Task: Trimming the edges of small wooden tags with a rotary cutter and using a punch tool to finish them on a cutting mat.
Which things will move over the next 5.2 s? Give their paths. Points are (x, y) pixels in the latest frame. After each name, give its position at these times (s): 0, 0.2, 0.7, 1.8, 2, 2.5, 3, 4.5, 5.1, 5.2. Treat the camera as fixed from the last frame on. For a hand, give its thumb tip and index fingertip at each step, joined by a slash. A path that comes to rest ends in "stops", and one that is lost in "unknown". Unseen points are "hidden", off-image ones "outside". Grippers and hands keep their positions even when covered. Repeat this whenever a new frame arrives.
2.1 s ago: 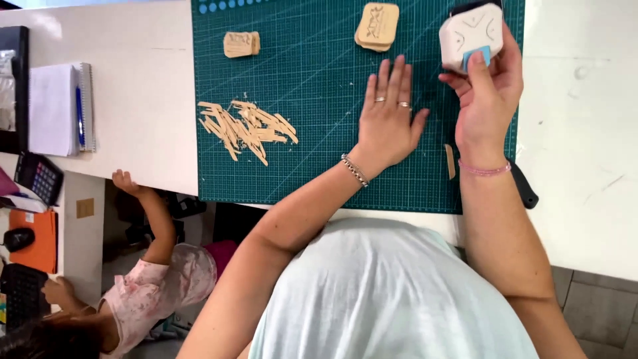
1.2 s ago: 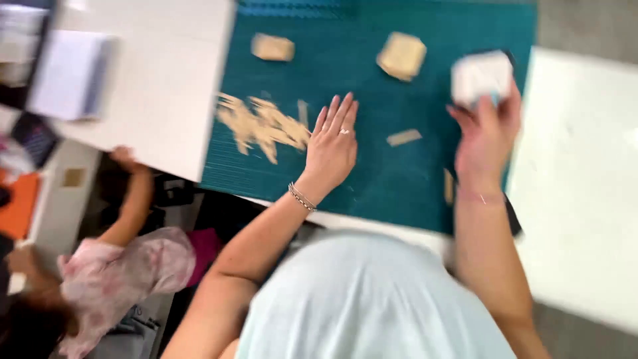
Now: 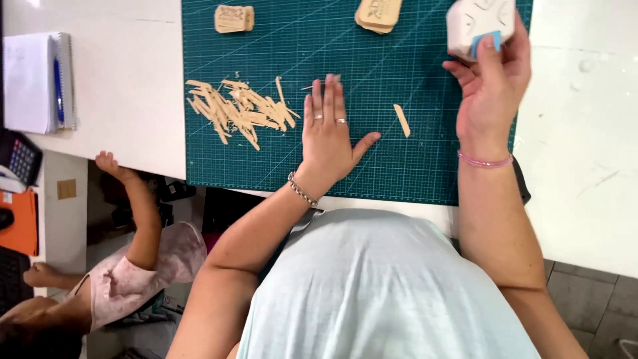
white corner punch with blue lever: (480, 27) (472, 29) (476, 26) (443, 50) (459, 28) (456, 38) (455, 38) (443, 43) (421, 65) (419, 65)
pile of tan trimmings: (239, 110) (239, 110) (239, 110) (230, 115) (226, 113) (226, 113) (226, 113) (249, 106) (249, 107) (255, 112)
thin tan offcut strip: (336, 80) (329, 93) (288, 77) hidden hidden hidden hidden hidden hidden hidden
left hand: (385, 136)/(349, 82) (442, 194)/(447, 140) (373, 98)/(324, 58) (321, 93)/(281, 57) (336, 105)/(287, 61) (330, 139)/(329, 100) (269, 157)/(192, 151) (267, 106)/(254, 95) (267, 108)/(238, 83) (251, 97)/(239, 82)
right hand: (485, 38)/(504, 10) (479, 39)/(499, 10) (482, 39)/(501, 10) (457, 68)/(453, 49) (479, 44)/(477, 29) (472, 47)/(481, 18) (481, 50)/(475, 38) (455, 55)/(473, 25) (432, 68)/(446, 47) (430, 68)/(448, 47)

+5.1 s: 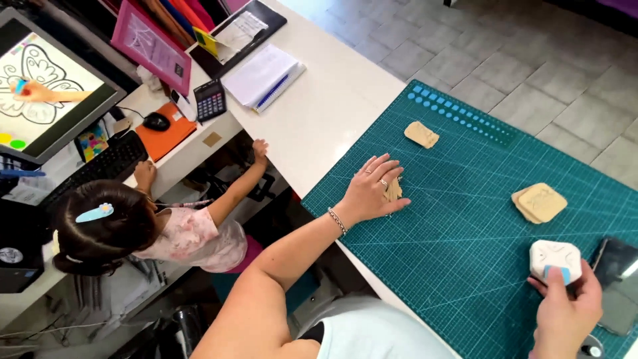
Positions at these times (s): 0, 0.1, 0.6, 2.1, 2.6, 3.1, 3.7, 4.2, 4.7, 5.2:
white corner punch with blue lever: (555, 261) (554, 260) (547, 259) (546, 275) stops
black rotary cutter: (591, 349) (591, 349) (591, 349) outside outside outside outside outside outside outside
rounded tan printed tag: (542, 201) (542, 201) (542, 201) (528, 322) (529, 321) (530, 321) (530, 321) stops
left hand: (409, 200)/(402, 170) (404, 184)/(403, 171) (481, 200)/(483, 187) (507, 340)/(539, 307) (513, 341)/(542, 307) (516, 340)/(541, 307) (517, 335)/(536, 306) (515, 335)/(535, 305) (514, 335)/(532, 304) (513, 336)/(529, 304)
right hand: (557, 269)/(577, 263) (555, 267)/(580, 264) (551, 265)/(586, 259) outside outside outside outside outside outside outside

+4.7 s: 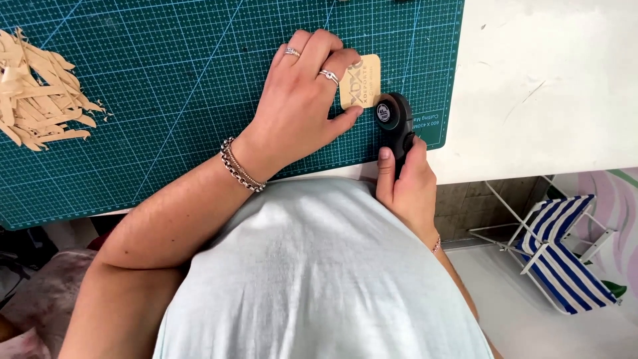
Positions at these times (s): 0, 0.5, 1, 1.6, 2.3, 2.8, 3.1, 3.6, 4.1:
black rotary cutter: (397, 131) (394, 130) (395, 129) (396, 128) (394, 129) (395, 128) (397, 128) (400, 120) (401, 106)
rounded tan printed tag: (360, 82) (359, 81) (359, 81) (360, 79) (358, 80) (359, 80) (360, 77) (356, 71) (352, 60)
left hand: (361, 108)/(353, 59) (361, 109)/(351, 61) (361, 109)/(352, 62) (362, 109)/(353, 64) (359, 108)/(353, 56) (361, 115)/(355, 65) (354, 110)/(353, 63) (348, 77)/(350, 54) (340, 59)/(347, 47)
right hand: (387, 152)/(401, 143) (382, 150)/(401, 147) (382, 150)/(403, 151) (383, 151)/(406, 150) (381, 151)/(405, 150) (382, 151)/(406, 152) (383, 152)/(410, 153) (387, 144)/(416, 146) (388, 131)/(419, 130)

